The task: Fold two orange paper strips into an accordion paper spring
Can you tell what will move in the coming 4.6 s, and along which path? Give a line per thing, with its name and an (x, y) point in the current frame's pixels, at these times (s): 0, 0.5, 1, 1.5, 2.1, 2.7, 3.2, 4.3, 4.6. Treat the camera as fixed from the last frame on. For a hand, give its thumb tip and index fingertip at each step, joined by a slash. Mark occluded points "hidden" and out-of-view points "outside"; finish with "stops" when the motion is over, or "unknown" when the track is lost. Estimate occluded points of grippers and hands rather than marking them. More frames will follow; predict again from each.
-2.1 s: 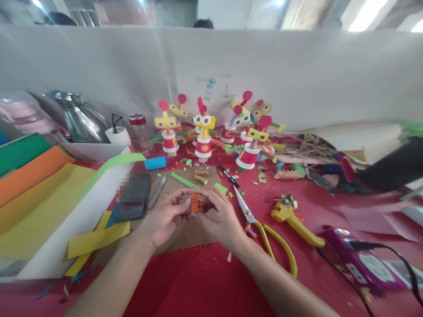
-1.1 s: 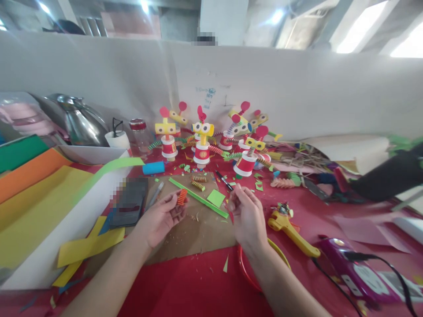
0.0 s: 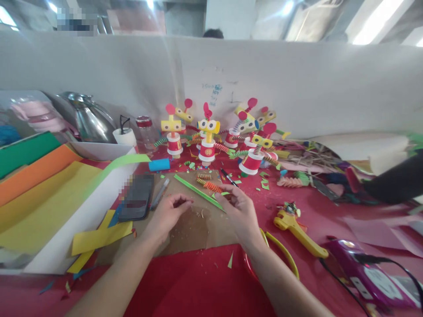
orange accordion paper spring: (212, 187) (238, 174) (209, 192) (200, 186) (200, 186) (200, 186) (197, 182) stops
narrow green paper strips: (200, 193) (204, 197) (201, 213) (192, 213) (195, 214) (195, 214) (195, 213) (194, 182) (187, 192)
left hand: (193, 199)/(193, 201) (197, 192)/(204, 196) (200, 215)/(201, 216) (185, 213)/(192, 218) (189, 214)/(192, 218) (192, 215)/(193, 219) (192, 215)/(193, 218) (149, 174)/(151, 174) (199, 200)/(199, 197)
right hand: (217, 193)/(218, 188) (243, 180)/(244, 178) (213, 195)/(212, 192) (214, 190)/(210, 182) (202, 190)/(198, 176) (203, 178)/(201, 171) (198, 189)/(194, 172) (228, 199)/(223, 204) (213, 205)/(207, 207)

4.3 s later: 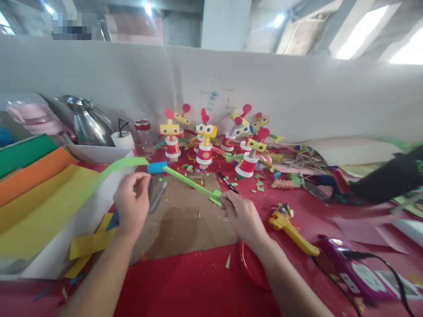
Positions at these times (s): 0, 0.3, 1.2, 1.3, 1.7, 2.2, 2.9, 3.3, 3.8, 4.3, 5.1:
narrow green paper strips: (193, 184) (186, 195) (189, 214) (186, 215) (186, 210) (186, 215) (165, 193) (186, 223) (197, 224) (191, 208) (199, 206)
left hand: (149, 177)/(151, 176) (198, 202)/(198, 199) (182, 195)/(180, 196) (167, 186)/(163, 188) (188, 198)/(188, 198) (194, 204)/(190, 206) (166, 186)/(163, 190) (188, 199)/(184, 202) (190, 200)/(186, 204) (166, 188)/(160, 188) (174, 183)/(173, 177)
right hand: (225, 200)/(221, 205) (212, 207)/(205, 209) (199, 223)/(202, 234) (200, 225)/(203, 234) (196, 219)/(200, 230) (196, 219)/(193, 219) (202, 213)/(214, 231) (204, 210)/(204, 220) (198, 223)/(198, 231) (211, 218)/(212, 227) (212, 216)/(206, 203)

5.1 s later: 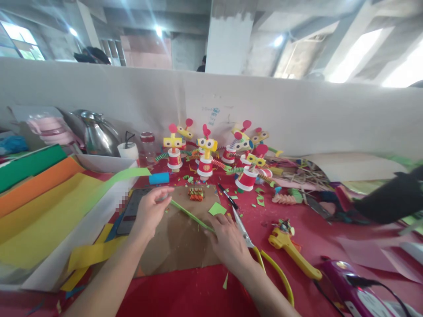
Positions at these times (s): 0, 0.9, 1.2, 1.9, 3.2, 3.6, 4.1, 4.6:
small green accordion paper spring: hidden (184, 186) (186, 200) (201, 209) (197, 226) (194, 226) (200, 223) (198, 219)
left hand: (174, 195)/(173, 189) (181, 189)/(184, 185) (172, 195)/(182, 187) (203, 210)/(206, 204) (187, 203)/(206, 207) (186, 202)/(205, 211) (186, 202)/(206, 211) (186, 203)/(205, 206)
right hand: (210, 230)/(205, 216) (212, 227)/(207, 223) (212, 227)/(208, 222) (211, 217)/(207, 204) (206, 225)/(202, 212) (205, 231)/(196, 215) (204, 229)/(202, 224) (201, 225)/(208, 220)

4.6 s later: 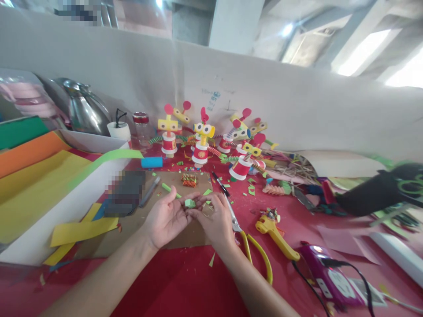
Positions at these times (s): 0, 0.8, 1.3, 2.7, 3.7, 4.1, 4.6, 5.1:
narrow green paper strips: (168, 188) (168, 188) (168, 188) (187, 195) (166, 193) (177, 214) (172, 217) (184, 214)
small green accordion paper spring: (190, 203) (190, 205) (189, 203) (174, 179) stops
wide green paper strip: (110, 157) (110, 157) (110, 157) (110, 157) (110, 157) (110, 157) (107, 161) (175, 176)
left hand: (178, 187)/(197, 191) (177, 184)/(197, 190) (175, 184)/(197, 190) (170, 190)/(170, 192) (135, 176)/(133, 183) (166, 189)/(164, 194) (129, 159)/(121, 150) (178, 201)/(184, 186)
right hand: (192, 209)/(200, 204) (193, 212)/(194, 207) (196, 208)/(198, 199) (209, 210)/(205, 210) (203, 206)/(204, 216) (186, 220)/(184, 203) (203, 216)/(183, 208) (200, 211)/(191, 206)

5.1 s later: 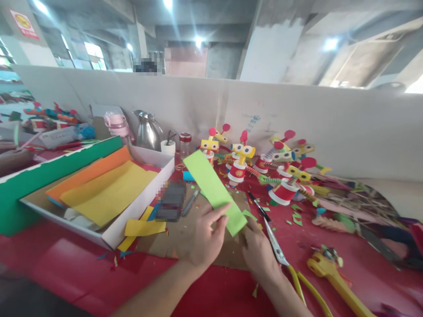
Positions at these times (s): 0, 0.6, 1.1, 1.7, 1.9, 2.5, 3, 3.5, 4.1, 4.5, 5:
narrow green paper strips: (225, 230) (245, 230) (223, 210) (228, 209) stops
wide green paper strip: (214, 191) (227, 205) (192, 242) (196, 235) (191, 239) (183, 241) (184, 239) (183, 240) (185, 244) (184, 242) (203, 241)
left hand: (227, 216)/(232, 202) (201, 201)/(198, 183) (227, 238)/(241, 226) (218, 233)/(230, 235) (214, 231)/(224, 231) (219, 233)/(225, 235) (218, 239)/(224, 245) (224, 248)/(223, 248) (223, 253)/(224, 251) (220, 253)/(224, 251) (210, 251)/(209, 251)
right hand: (242, 230)/(232, 224) (253, 219)/(257, 214) (237, 238)/(233, 235) (248, 223)/(242, 221) (233, 243)/(230, 231) (231, 247)/(228, 253) (237, 251)/(227, 253) (238, 249)/(229, 251) (239, 253)/(230, 254) (238, 251)/(230, 254) (230, 250)/(229, 252)

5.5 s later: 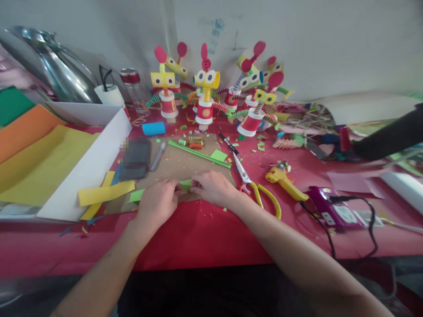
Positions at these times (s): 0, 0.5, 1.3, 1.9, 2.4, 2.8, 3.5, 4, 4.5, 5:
wide green paper strip: (180, 186) (181, 185) (181, 187) (178, 188) (174, 187) (175, 189) (174, 189) (171, 191) (180, 168) (196, 177)
left hand: (178, 191)/(178, 192) (182, 191)/(176, 192) (171, 193)/(187, 194) (158, 197)/(155, 197) (154, 207)/(171, 195) (178, 215)/(181, 193) unknown
right hand: (192, 189)/(194, 189) (209, 183)/(210, 185) (212, 183)/(204, 183) (189, 209)/(184, 190) (189, 209)/(183, 190) (189, 210)/(182, 191) (206, 208)/(208, 183) (195, 182)/(197, 176) (193, 183)/(198, 191) (174, 212)/(176, 226)

